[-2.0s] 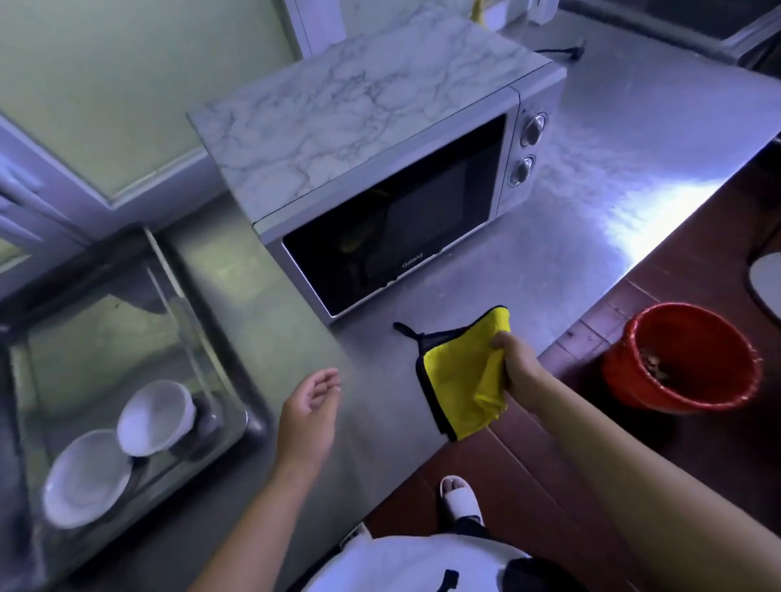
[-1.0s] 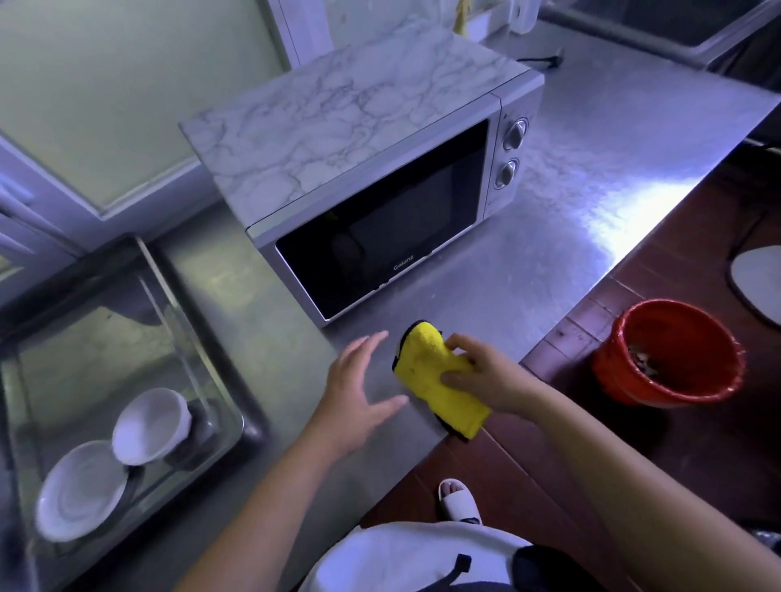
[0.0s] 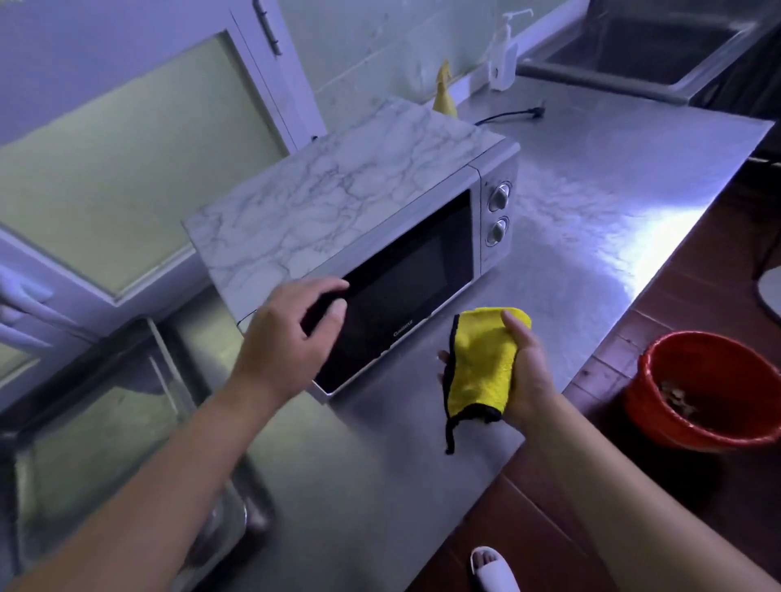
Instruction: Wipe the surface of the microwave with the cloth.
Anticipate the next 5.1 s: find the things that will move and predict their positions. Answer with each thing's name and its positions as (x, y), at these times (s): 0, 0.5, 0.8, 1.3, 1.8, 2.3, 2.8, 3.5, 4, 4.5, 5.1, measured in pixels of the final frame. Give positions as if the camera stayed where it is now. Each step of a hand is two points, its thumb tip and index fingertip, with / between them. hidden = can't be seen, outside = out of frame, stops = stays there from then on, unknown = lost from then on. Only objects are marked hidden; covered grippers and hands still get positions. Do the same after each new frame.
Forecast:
yellow cloth with black trim: (481, 364) (479, 187) (471, 221) (318, 334) (458, 219) (478, 241) (416, 330) (316, 439) (467, 370) (482, 207) (357, 377)
left hand: (337, 303)/(344, 285) (286, 252)/(283, 232) (287, 251)/(283, 230) (286, 251)/(279, 229) stops
right hand: (499, 310)/(455, 332) (465, 186)/(498, 157) (456, 212)/(490, 210) (287, 331)/(341, 310) (443, 225)/(469, 196) (461, 239)/(488, 234) (408, 318)/(428, 320) (337, 395)/(312, 407) (488, 332)/(467, 343) (457, 202)/(486, 197) (364, 347)/(359, 354)

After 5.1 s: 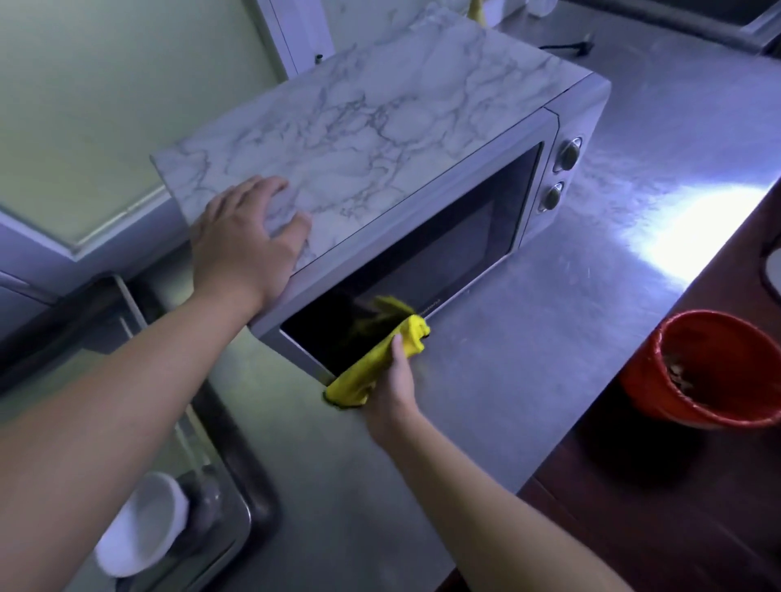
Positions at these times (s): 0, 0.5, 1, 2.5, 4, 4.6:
yellow cloth with black trim: (376, 363) (423, 356) (531, 189) (478, 239) (535, 231) (504, 267)
right hand: (386, 330)/(376, 335) (472, 330)/(421, 327) (511, 199)/(515, 191) (469, 243)/(470, 226) (524, 238)/(538, 202) (494, 273)/(501, 260)

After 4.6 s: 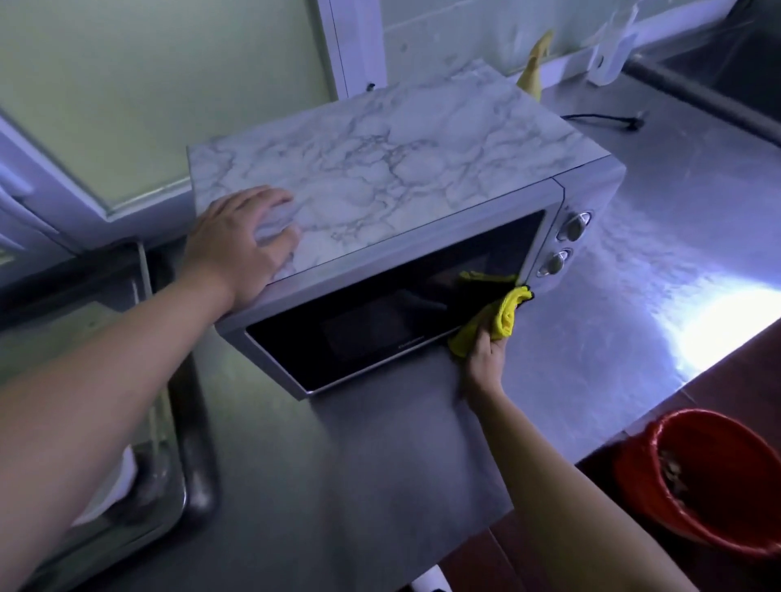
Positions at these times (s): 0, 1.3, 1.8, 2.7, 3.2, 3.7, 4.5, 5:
yellow cloth with black trim: (494, 320) (286, 433) (393, 463) (618, 401) (629, 365) (610, 228) (522, 303) (547, 347)
left hand: (295, 226)/(290, 200) (294, 223)/(288, 194) (286, 226)/(284, 204) (577, 429)/(582, 378) (635, 382)/(635, 326) (534, 162)/(536, 153) (500, 165)/(499, 140) (503, 165)/(500, 140)
right hand: (482, 323)/(494, 312) (301, 413)/(301, 418) (423, 456)/(414, 422) (663, 389)/(643, 384) (669, 333)/(638, 311) (597, 238)/(640, 195) (518, 317)/(524, 296) (560, 330)/(571, 310)

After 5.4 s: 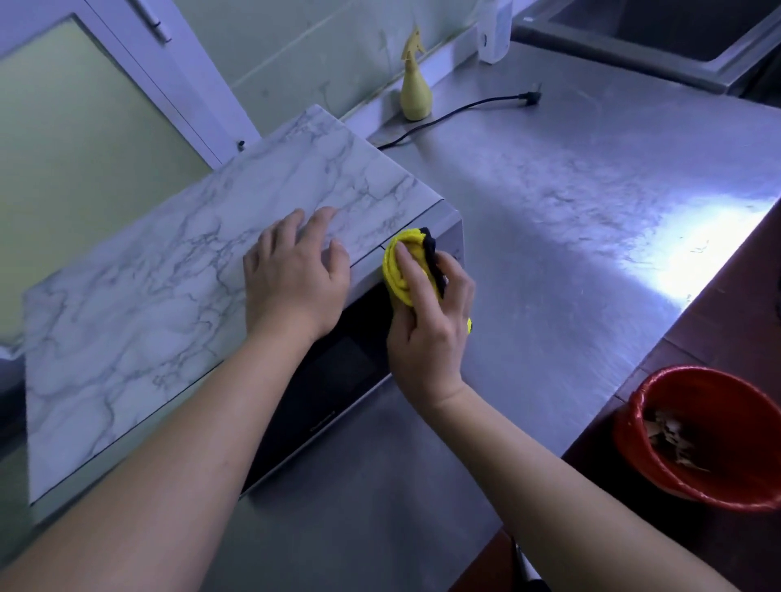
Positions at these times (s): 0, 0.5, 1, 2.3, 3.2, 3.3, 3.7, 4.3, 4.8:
yellow cloth with black trim: (414, 269) (433, 352) (461, 217) (465, 316) (449, 249) (433, 272) (448, 268) (400, 387) (429, 316)
right hand: (416, 296)/(407, 250) (440, 358)/(441, 323) (473, 250)/(455, 212) (474, 282)/(474, 258) (433, 272)/(408, 257) (416, 280)/(387, 280) (454, 266)/(451, 239) (411, 342)/(412, 317) (428, 334)/(427, 306)

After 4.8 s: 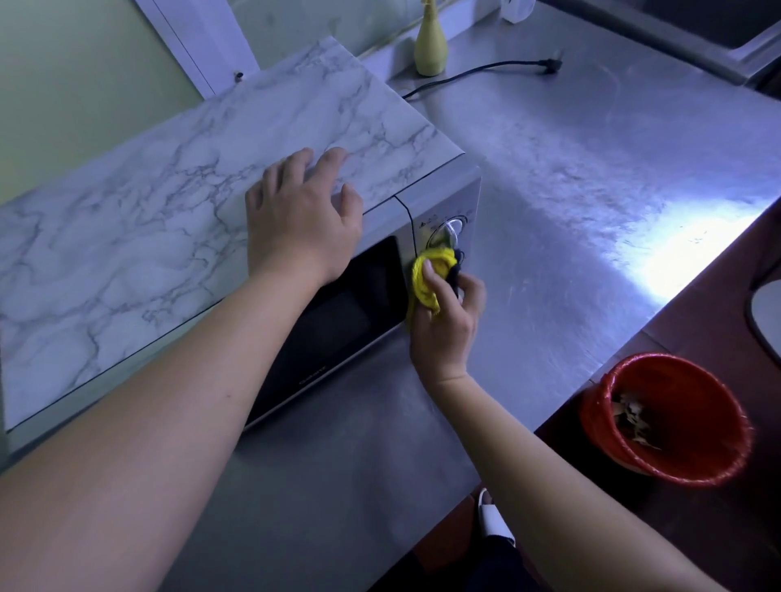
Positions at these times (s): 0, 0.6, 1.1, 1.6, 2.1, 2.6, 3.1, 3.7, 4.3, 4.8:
yellow cloth with black trim: (432, 278) (465, 287) (362, 378) (425, 326) (425, 358) (400, 338) (422, 280) (441, 314) (413, 321) (423, 355)
right hand: (429, 297)/(431, 268) (472, 282)/(474, 257) (371, 358)/(375, 340) (445, 303)/(452, 288) (436, 328)/(436, 308) (422, 318)/(429, 304) (418, 281)/(418, 259) (446, 310)/(438, 285) (417, 345)/(412, 328) (418, 343)/(407, 327)

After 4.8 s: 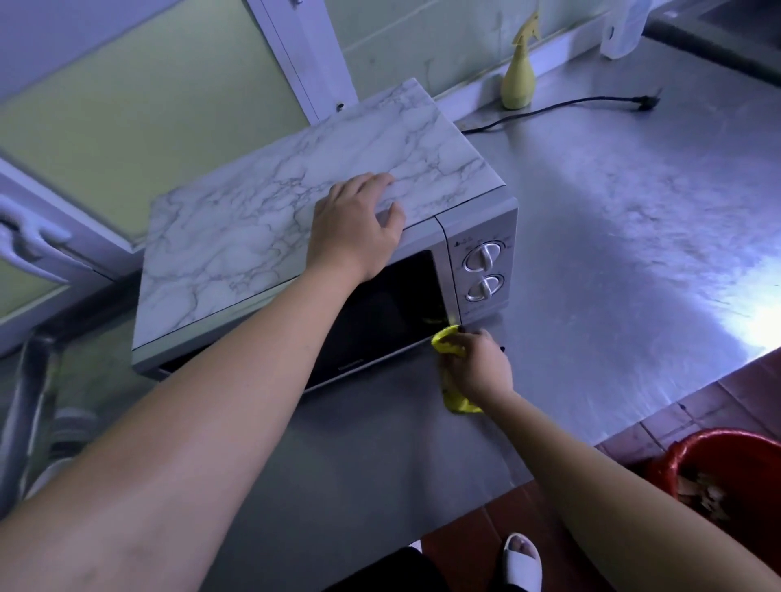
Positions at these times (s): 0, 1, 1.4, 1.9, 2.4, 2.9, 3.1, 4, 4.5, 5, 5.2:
yellow cloth with black trim: (451, 366) (320, 392) (198, 449) (397, 419) (573, 340) (651, 308) (672, 321) (527, 277) (591, 322) (652, 327) (652, 327)
left hand: (393, 202)/(386, 178) (298, 265)/(314, 232) (236, 274)/(251, 243) (237, 267)/(247, 247) (545, 309)/(544, 302) (571, 285)/(572, 271) (585, 281)/(610, 287) (374, 212)/(354, 195) (374, 211)/(353, 195) (334, 249)/(304, 227) (278, 293)/(206, 348)
right hand: (448, 354)/(442, 338) (364, 376)/(365, 367) (249, 421)/(253, 419) (436, 379)/(460, 347) (575, 330)/(557, 292) (617, 278)/(617, 251) (587, 290)/(547, 306) (488, 306)/(517, 264) (585, 314)/(582, 312) (608, 186)/(590, 202) (478, 126)/(467, 148)

